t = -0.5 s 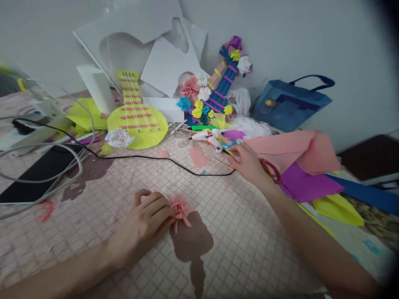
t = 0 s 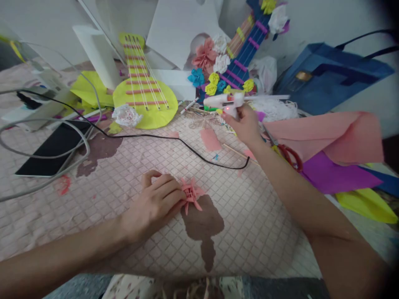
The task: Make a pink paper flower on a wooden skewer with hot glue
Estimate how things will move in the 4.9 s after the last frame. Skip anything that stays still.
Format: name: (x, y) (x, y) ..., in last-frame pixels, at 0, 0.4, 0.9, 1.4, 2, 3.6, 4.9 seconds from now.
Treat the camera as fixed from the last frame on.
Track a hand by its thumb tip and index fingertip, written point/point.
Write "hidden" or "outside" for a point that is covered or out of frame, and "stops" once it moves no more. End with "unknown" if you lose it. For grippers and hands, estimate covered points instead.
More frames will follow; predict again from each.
white hot glue gun: (226, 102) (230, 152) (222, 180) (220, 183) (221, 183) hidden (228, 129)
left hand: (185, 199)/(186, 201) (178, 203)/(184, 201) (173, 207)/(184, 207) (174, 207)/(186, 209) (174, 207)/(186, 210) (190, 200)/(185, 200) (186, 198)/(184, 194)
right hand: (223, 115)/(227, 113) (233, 164)/(230, 156) (229, 187)/(225, 184) (227, 188)/(229, 185) (227, 188)/(234, 187) unknown

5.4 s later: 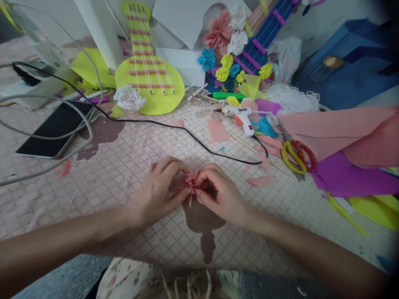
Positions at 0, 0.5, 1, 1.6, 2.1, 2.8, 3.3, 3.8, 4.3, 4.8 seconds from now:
left hand: (184, 186)/(188, 176) (185, 185)/(188, 176) (187, 190)/(189, 187) (186, 190)/(189, 184) (186, 188)/(189, 181) (190, 191)/(188, 182) (193, 198)/(188, 178) (190, 192)/(187, 175) (181, 168)/(182, 160) (179, 165)/(183, 158)
right hand: (201, 191)/(197, 188) (199, 191)/(197, 189) (200, 191)/(197, 189) (200, 191)/(198, 190) (201, 189)/(199, 187) (207, 178)/(203, 181) (213, 177)/(207, 176) (234, 194)/(228, 198) (284, 153)/(279, 156) (285, 160)/(280, 161)

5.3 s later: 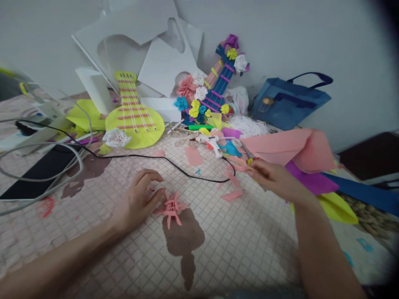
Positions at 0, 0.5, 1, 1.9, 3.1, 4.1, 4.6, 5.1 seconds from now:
wooden skewer: (234, 162) (230, 171) (229, 182) (241, 183) (239, 165) (194, 212) (189, 215) (185, 218)
small pink paper petal pieces: (233, 193) (233, 193) (233, 193) (235, 184) (242, 175) stops
left hand: (161, 188)/(163, 183) (157, 185)/(160, 180) (156, 186)/(159, 184) (157, 187)/(159, 187) (156, 189)/(159, 189) (172, 228)/(172, 218) (166, 223)/(170, 215) (161, 227)/(172, 221)
right hand: (253, 172)/(250, 173) (234, 180)/(236, 183) (240, 185)/(237, 190) (249, 185)/(240, 182) (249, 172)/(244, 170) (206, 205)/(201, 206) (204, 210)/(199, 209) (201, 214)/(196, 215)

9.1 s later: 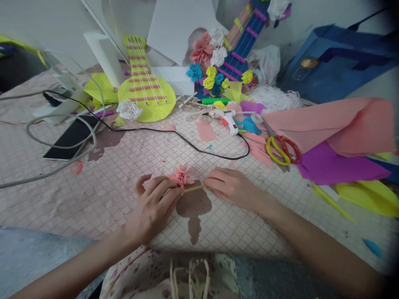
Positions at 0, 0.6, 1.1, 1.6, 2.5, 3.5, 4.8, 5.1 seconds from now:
wooden skewer: (196, 188) (196, 188) (197, 187) (196, 188) (209, 182) stops
right hand: (211, 186)/(207, 188) (211, 186)/(207, 187) (210, 186)/(206, 187) (211, 186)/(207, 187) (195, 190)/(191, 187) (187, 192)/(187, 193) (188, 194)/(185, 193) (187, 197)/(185, 196)

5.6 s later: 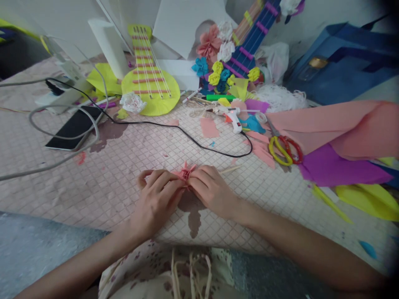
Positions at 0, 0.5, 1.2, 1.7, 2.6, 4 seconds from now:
wooden skewer: (212, 177) (215, 179) (214, 180) (217, 185) stops
right hand: (190, 188)/(186, 186) (191, 188)/(189, 189) (191, 188)/(191, 189) stops

